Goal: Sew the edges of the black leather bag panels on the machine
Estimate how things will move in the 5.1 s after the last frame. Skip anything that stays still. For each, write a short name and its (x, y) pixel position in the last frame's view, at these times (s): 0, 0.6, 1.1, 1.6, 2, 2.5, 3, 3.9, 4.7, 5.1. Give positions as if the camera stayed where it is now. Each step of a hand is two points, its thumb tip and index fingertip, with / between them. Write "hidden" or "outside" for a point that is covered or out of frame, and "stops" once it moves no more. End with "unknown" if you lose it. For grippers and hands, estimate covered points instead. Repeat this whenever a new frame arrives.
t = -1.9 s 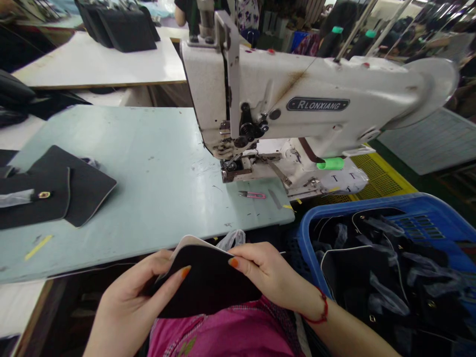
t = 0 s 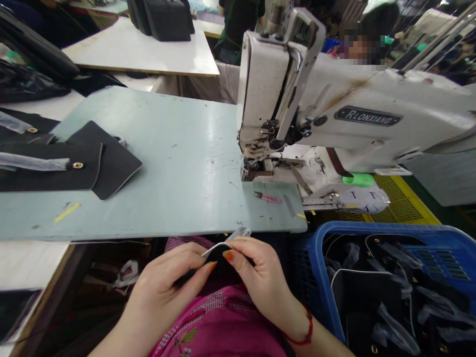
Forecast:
black leather bag panel with plastic-wrapped handle: (221, 266) (220, 265) (220, 264) (218, 263) (204, 271) (158, 204) (198, 215) (227, 168) (230, 163) (229, 163)
left hand: (210, 263)/(211, 274) (211, 266)/(211, 275) (211, 269)/(213, 277) (215, 263)/(218, 271) (177, 250)/(182, 263) (182, 249)/(199, 232) (192, 254)/(193, 243) (235, 165)/(235, 164) (233, 172)/(233, 173) (235, 171)/(233, 170)
right hand: (224, 252)/(211, 255) (225, 255)/(208, 255) (228, 253)/(211, 255) (222, 258)/(204, 257) (226, 248)/(222, 259) (225, 229)/(208, 231) (220, 238)/(225, 257) (244, 170)/(237, 187) stops

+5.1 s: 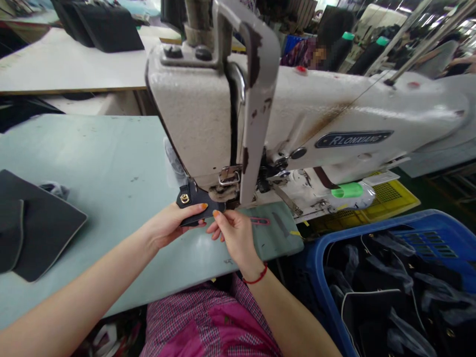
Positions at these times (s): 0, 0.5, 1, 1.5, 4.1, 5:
black leather bag panel with plastic-wrapped handle: (199, 198) (194, 193) (188, 187) (173, 199) (170, 226) (154, 235)
left hand: (208, 207)/(206, 204) (206, 201)/(206, 199) (205, 199)/(203, 198) (211, 210)/(206, 208) (185, 311)/(200, 287) (191, 239)/(198, 228)
right hand: (215, 209)/(211, 229) (214, 202)/(205, 220) (214, 202)/(205, 220) (219, 204)/(220, 222) (233, 220)/(226, 220) (224, 216)/(230, 232)

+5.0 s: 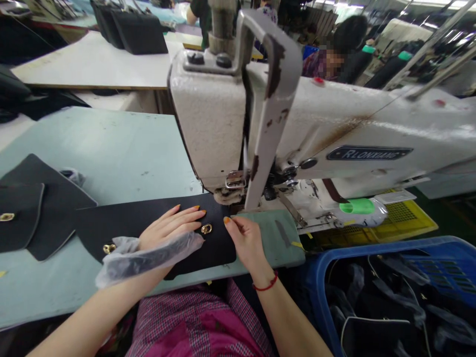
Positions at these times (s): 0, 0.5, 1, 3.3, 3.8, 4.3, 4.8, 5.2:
black leather bag panel with plastic-wrapped handle: (156, 230) (156, 220) (167, 231) (179, 216) (178, 215) (177, 214) (172, 215) (170, 214)
left hand: (191, 238)/(199, 228) (190, 223)/(196, 216) (195, 221)/(197, 206) (199, 193)/(192, 190) (216, 232)/(219, 242) (217, 211)/(210, 227) (219, 212)/(214, 226) (220, 207)/(210, 222)
right hand: (226, 219)/(231, 236) (226, 216)/(231, 235) (225, 237)/(222, 251) (221, 206)/(226, 229) (221, 205)/(223, 225) (225, 207)/(221, 224) (225, 211)/(220, 223) (226, 213)/(221, 222)

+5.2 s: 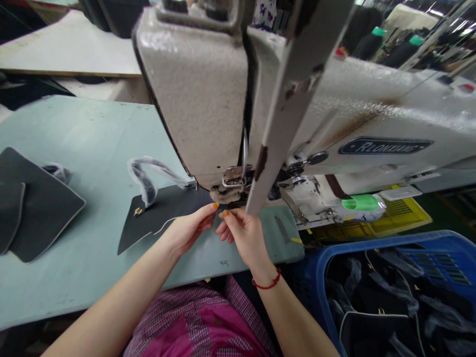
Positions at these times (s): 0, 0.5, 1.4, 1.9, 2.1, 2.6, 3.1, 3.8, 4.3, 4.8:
black leather bag panel with plastic-wrapped handle: (164, 212) (161, 209) (174, 244) (182, 253) (177, 258) (228, 262) (215, 272) (214, 284) (215, 274) (213, 256)
left hand: (217, 204)/(207, 220) (218, 200)/(206, 211) (219, 199)/(221, 212) (192, 198)/(193, 196) unknown
right hand: (224, 211)/(218, 219) (220, 255)/(215, 257) (223, 253)/(221, 261) (220, 211)/(212, 226) (211, 207)/(218, 229) (221, 210)/(233, 226) (221, 258)/(223, 265) (228, 258)/(240, 278) (225, 242)/(231, 260) (222, 221)/(226, 236)

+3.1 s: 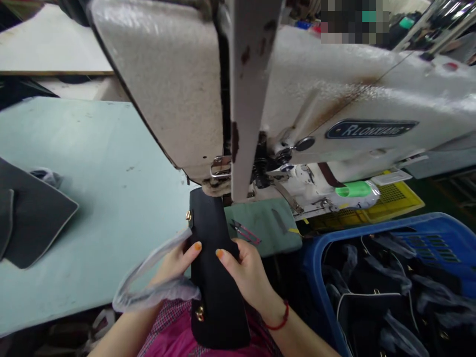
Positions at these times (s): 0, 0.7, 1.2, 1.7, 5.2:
black leather bag panel with plastic-wrapped handle: (214, 266) (214, 277) (214, 268) (211, 251) hidden
right hand: (219, 252)/(221, 259) (226, 251)/(239, 270) (222, 237)/(229, 253) (218, 216)/(223, 231) unknown

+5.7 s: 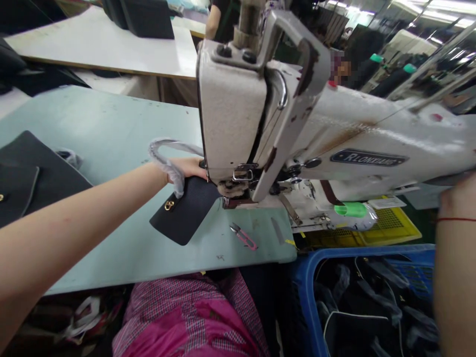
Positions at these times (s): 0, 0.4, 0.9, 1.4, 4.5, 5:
black leather bag panel with plastic-wrapped handle: hidden hidden (206, 213) (203, 213) (213, 209) (211, 204)

